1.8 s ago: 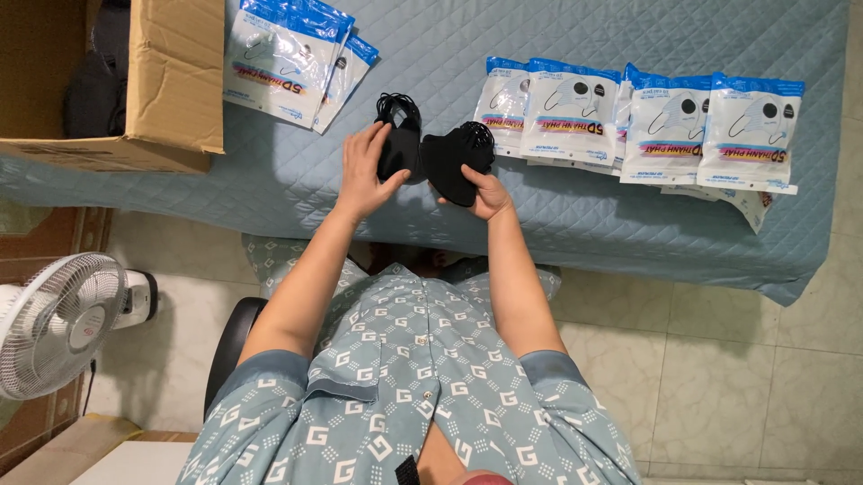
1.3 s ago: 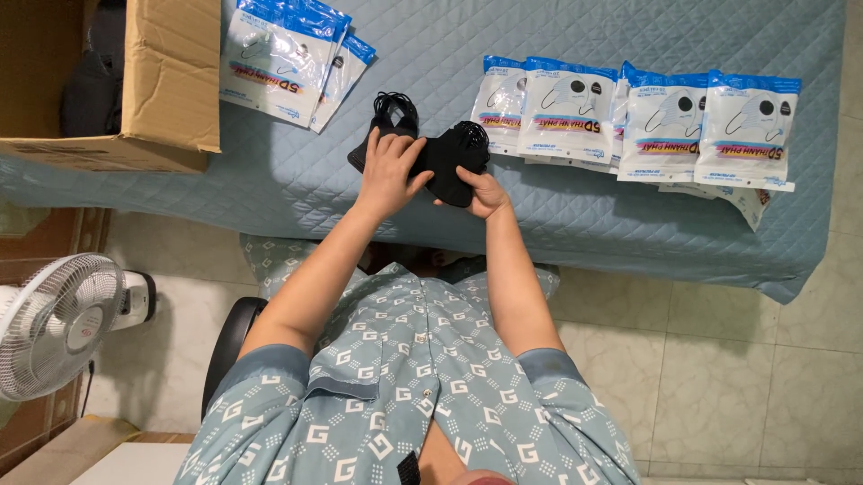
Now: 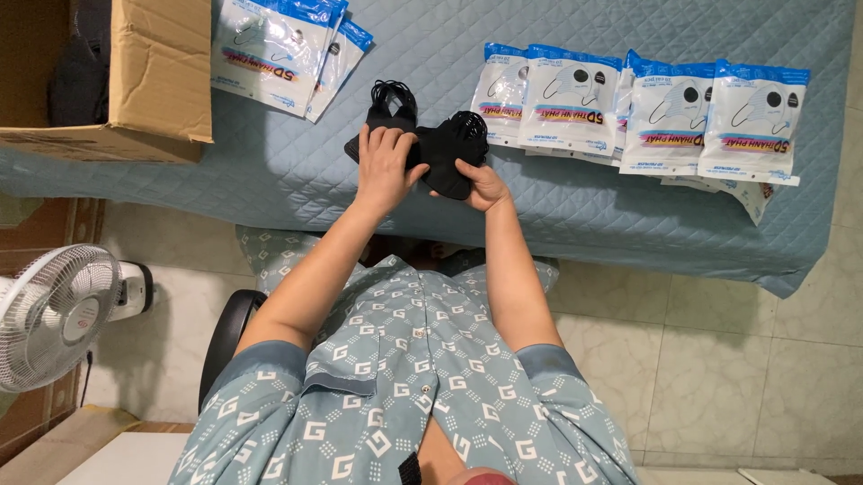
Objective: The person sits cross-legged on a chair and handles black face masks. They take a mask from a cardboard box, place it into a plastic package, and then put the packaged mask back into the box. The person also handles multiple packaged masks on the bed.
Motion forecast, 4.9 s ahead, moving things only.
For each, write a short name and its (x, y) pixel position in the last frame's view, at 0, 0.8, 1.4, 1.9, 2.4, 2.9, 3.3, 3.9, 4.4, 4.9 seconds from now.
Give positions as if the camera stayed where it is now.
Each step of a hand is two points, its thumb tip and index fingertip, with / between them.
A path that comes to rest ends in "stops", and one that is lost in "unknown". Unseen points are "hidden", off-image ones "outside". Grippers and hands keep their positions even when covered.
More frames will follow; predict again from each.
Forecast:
black face mask: hidden (440, 151) (385, 108) (390, 133) stops
left hand: (425, 165)/(413, 141) (422, 161)/(425, 140) (354, 123)/(351, 107) (364, 144)/(363, 127) (399, 170)/(372, 114) (402, 166)/(371, 112) (433, 170)/(419, 130) (429, 174)/(419, 143) (431, 174)/(432, 154) (418, 155)/(424, 139)

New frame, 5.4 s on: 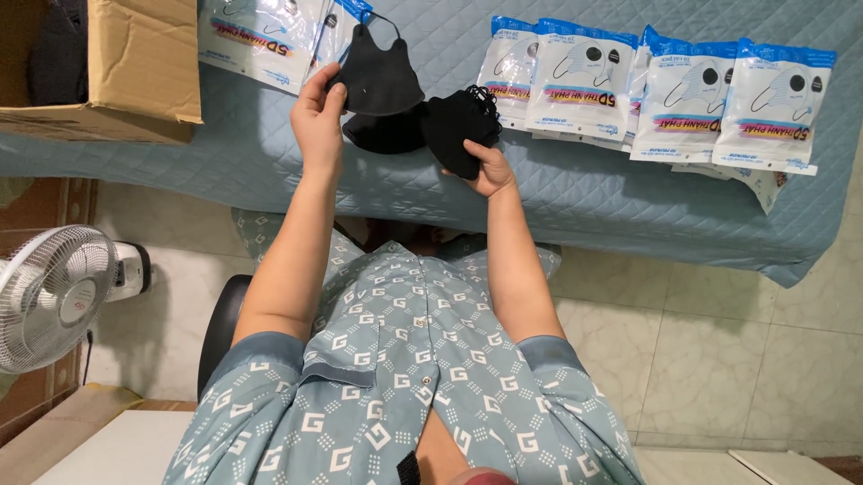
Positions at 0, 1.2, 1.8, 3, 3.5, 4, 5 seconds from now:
black face mask: (378, 79) (390, 123) stops
left hand: (341, 87)/(339, 68) (402, 152)/(368, 87) (393, 155)/(363, 90) (399, 155)/(363, 90) (399, 153)/(363, 90) (399, 155)/(362, 90) (422, 132)/(424, 121)

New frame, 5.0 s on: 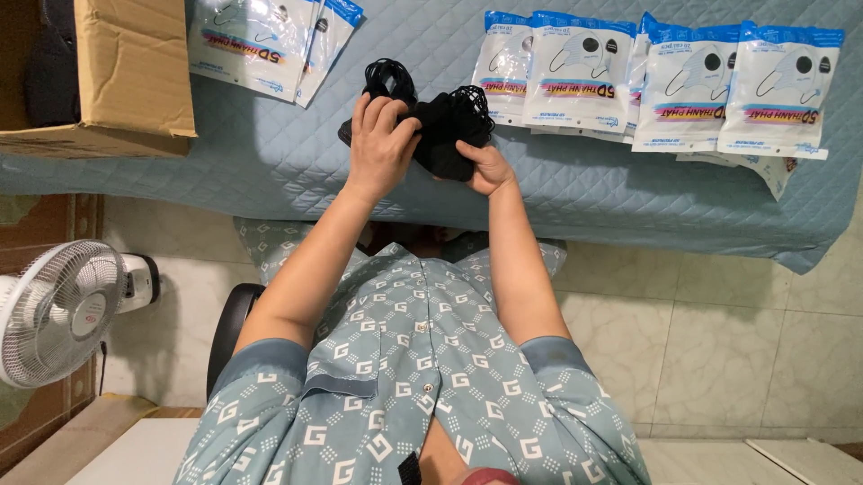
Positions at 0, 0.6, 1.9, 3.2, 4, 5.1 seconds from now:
bunch of black face masks: (453, 135) (457, 128) (452, 131) (437, 132) stops
black face mask: (436, 124) (359, 72) (379, 126) stops
left hand: (415, 133)/(415, 122) (330, 90)/(322, 76) (397, 155)/(354, 92) stops
right hand: (456, 149)/(447, 124) (463, 143)/(449, 132) (455, 147)/(450, 122) (439, 148)/(438, 120) stops

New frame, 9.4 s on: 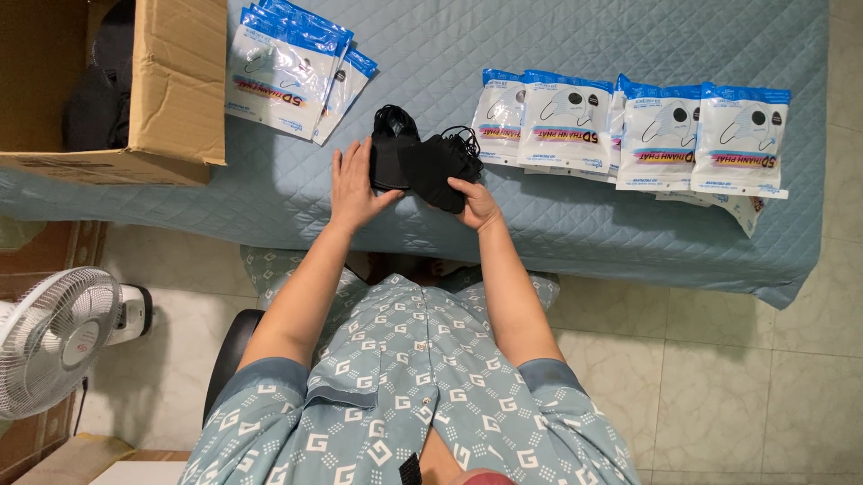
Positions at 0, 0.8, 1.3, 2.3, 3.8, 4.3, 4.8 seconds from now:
bunch of black face masks: (440, 170) (442, 169) (459, 172) stops
black face mask: hidden hidden hidden (449, 165) (397, 151) stops
left hand: (403, 190)/(370, 136) (404, 190)/(370, 135) (404, 190)/(369, 135) (427, 172)/(421, 162) (397, 192)/(364, 130) stops
right hand: (444, 183)/(442, 159) (446, 181)/(442, 158) (465, 183)/(456, 163) (466, 184)/(454, 166) (469, 176)/(459, 164) stops

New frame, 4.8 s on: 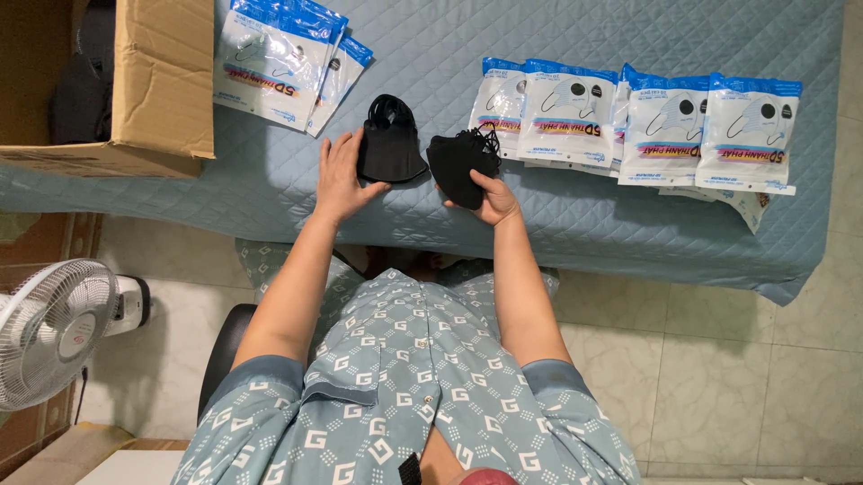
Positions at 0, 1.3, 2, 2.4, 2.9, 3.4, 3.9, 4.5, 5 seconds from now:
black face mask: hidden hidden hidden hidden (442, 163) (391, 141) (325, 76) (390, 151) (390, 154)
left hand: (388, 185)/(362, 127) (389, 184)/(363, 128) (435, 184)/(428, 148) (434, 187)/(430, 152) (416, 170)/(414, 167) (359, 146)/(357, 137) (306, 99)/(302, 82) (357, 157)/(356, 142) (356, 158)/(349, 141)

